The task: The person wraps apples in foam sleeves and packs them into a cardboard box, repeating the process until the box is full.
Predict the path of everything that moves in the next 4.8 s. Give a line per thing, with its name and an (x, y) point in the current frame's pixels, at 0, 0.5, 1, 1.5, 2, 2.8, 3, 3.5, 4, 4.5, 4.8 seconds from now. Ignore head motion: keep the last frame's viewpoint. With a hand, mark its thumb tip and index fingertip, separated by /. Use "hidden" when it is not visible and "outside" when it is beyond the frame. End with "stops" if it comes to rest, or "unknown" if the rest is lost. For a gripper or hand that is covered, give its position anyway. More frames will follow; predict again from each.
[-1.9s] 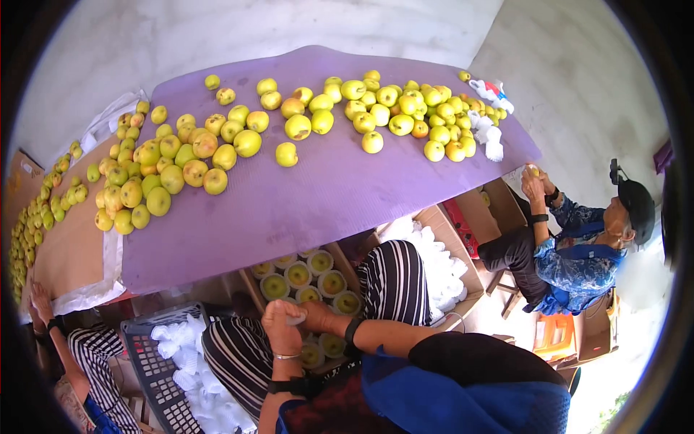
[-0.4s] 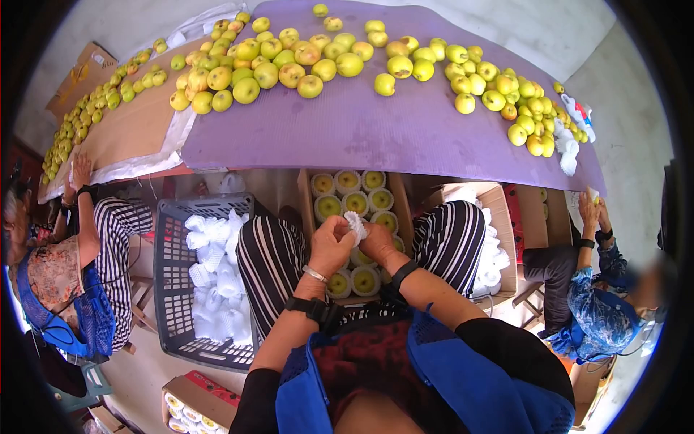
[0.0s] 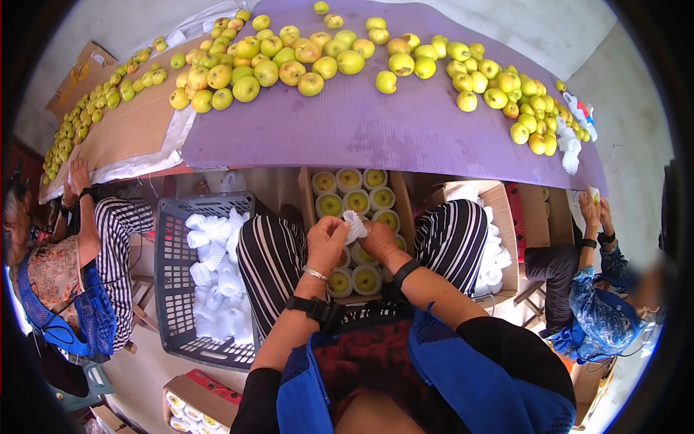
yellow-green apple: (401, 64) (401, 64) (401, 64) (401, 64) (401, 64) (407, 81) (412, 88) (397, 165) (348, 223) (359, 210) (360, 212)
white foam net sleeve: (354, 227) (348, 232) (345, 230) (348, 220) (351, 214) (354, 213) (354, 212) (337, 218) (333, 220) (345, 218) (351, 214)
left hand: (344, 225)/(345, 227) (338, 223)/(337, 223) (336, 226)/(335, 225) (332, 217)/(333, 216) (337, 213)/(338, 212) (341, 211)/(341, 210) (339, 211)/(341, 210) (335, 216)/(333, 217) (333, 220)/(330, 224) (340, 221)/(339, 221) (346, 224)/(344, 220)
right hand: (357, 233)/(360, 233) (351, 239)/(353, 238) (350, 237)/(356, 232) (419, 145)/(422, 130) (412, 67)/(407, 50) (404, 90)/(417, 71) (410, 97)/(422, 78) (408, 176)/(391, 154) (363, 222)/(347, 216) (364, 219)/(360, 201) (357, 227)/(360, 200)

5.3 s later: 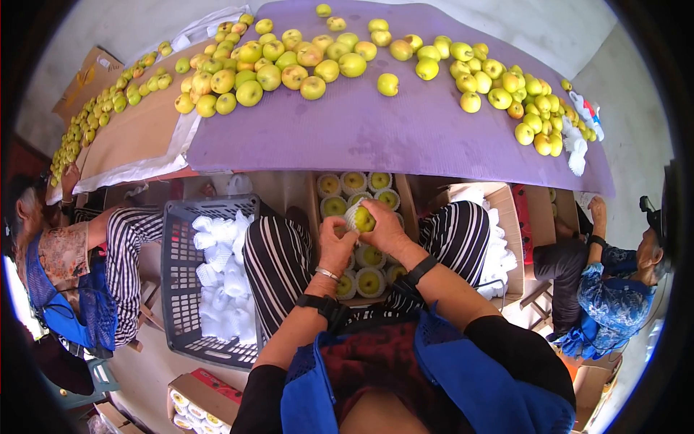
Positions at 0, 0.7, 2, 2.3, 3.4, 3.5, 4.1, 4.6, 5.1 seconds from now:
yellow-green apple: (362, 219) (350, 223) (351, 223) (349, 224) (347, 227) (348, 224) (341, 222) (358, 233) (347, 228)
white foam net sleeve: (356, 219) (351, 224) (357, 218) (356, 218) (347, 222) (348, 219) (342, 224) (356, 235) (347, 232)
left hand: (356, 234)/(348, 226) (344, 226)/(336, 215) (343, 222)/(345, 212) (339, 221)/(342, 214) (345, 223)/(340, 215) (339, 221)/(343, 211) (318, 222)/(335, 206) (338, 228)/(350, 213) (327, 222)/(345, 209)
right hand: (361, 231)/(364, 202) (368, 222)/(368, 209) (378, 208)/(381, 206) (376, 209)/(380, 211) (358, 227)/(355, 219) (356, 230)/(354, 220) (362, 237)/(366, 227) (369, 219)/(370, 212) (370, 213)/(370, 210)

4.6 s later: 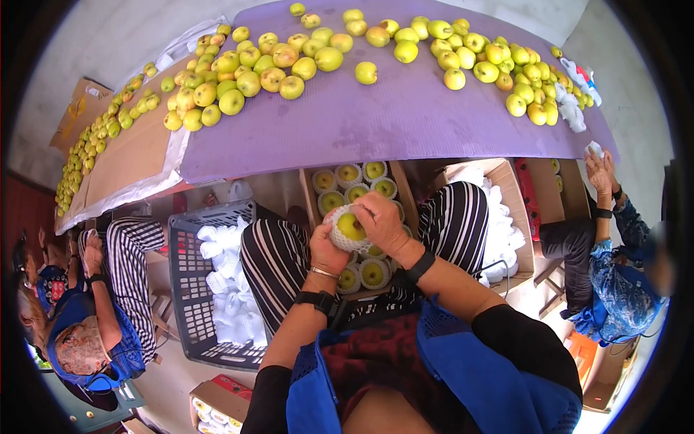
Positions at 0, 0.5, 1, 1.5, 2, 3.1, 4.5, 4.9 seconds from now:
yellow-green apple: (349, 227) (339, 222) (332, 221) (350, 231) (387, 234) (400, 267) (399, 264) (400, 271)
white foam net sleeve: (347, 229) (339, 227) (332, 226) (344, 234) (384, 237) (397, 268) (396, 265) (397, 273)
left hand: (329, 224)/(340, 207) (318, 219)/(335, 204) (314, 217)/(331, 204) (325, 216)/(345, 211) (356, 230)/(357, 230) (373, 272)/(366, 263) (375, 264)/(377, 255) (387, 270)/(394, 259)
right hand: (356, 212)/(357, 205) (360, 205)/(360, 203) (361, 212)/(356, 198) (351, 247)/(340, 201) (384, 251)/(384, 221) (401, 276)/(403, 261) (400, 270)/(399, 255) (401, 267)/(399, 257)

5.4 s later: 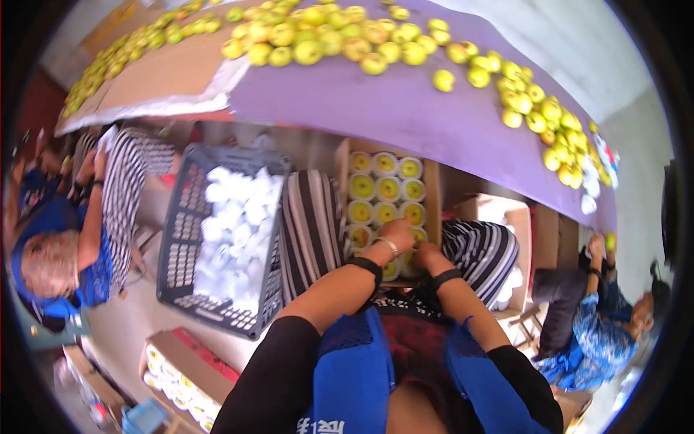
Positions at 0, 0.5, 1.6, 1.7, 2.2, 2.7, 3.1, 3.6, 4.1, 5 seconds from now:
white foam net sleeve: hidden hidden (246, 196) (237, 201) (342, 159) (387, 205) (402, 205) (413, 201) (401, 207) (388, 209)
left hand: (409, 235)/(408, 231) (231, 180)/(239, 174) (251, 198)/(248, 198) (240, 202)/(234, 201) (329, 160)/(319, 148) (385, 207)/(381, 192) (399, 212)/(399, 200) (417, 225)/(402, 226) (397, 207)/(405, 205) (387, 199)/(384, 195)
right hand: (412, 262)/(415, 250) (396, 238)/(398, 231) (386, 240)/(386, 238) (384, 236)/(384, 233) (410, 193)/(406, 194) (396, 210)/(395, 202) (405, 211)/(414, 209) (426, 200)/(426, 190) (414, 200)/(412, 190) (388, 227)/(396, 203)

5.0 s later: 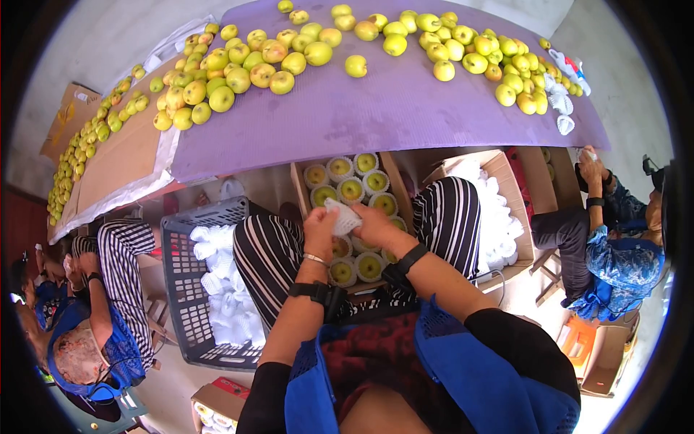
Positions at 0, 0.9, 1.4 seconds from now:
white foam net sleeve: (343, 217) (344, 236) hidden
left hand: (335, 210)/(334, 206) (326, 200)/(334, 211) (350, 202)/(353, 228)
right hand: (351, 233)/(351, 207) (335, 245)/(338, 237) (339, 234)/(345, 235)

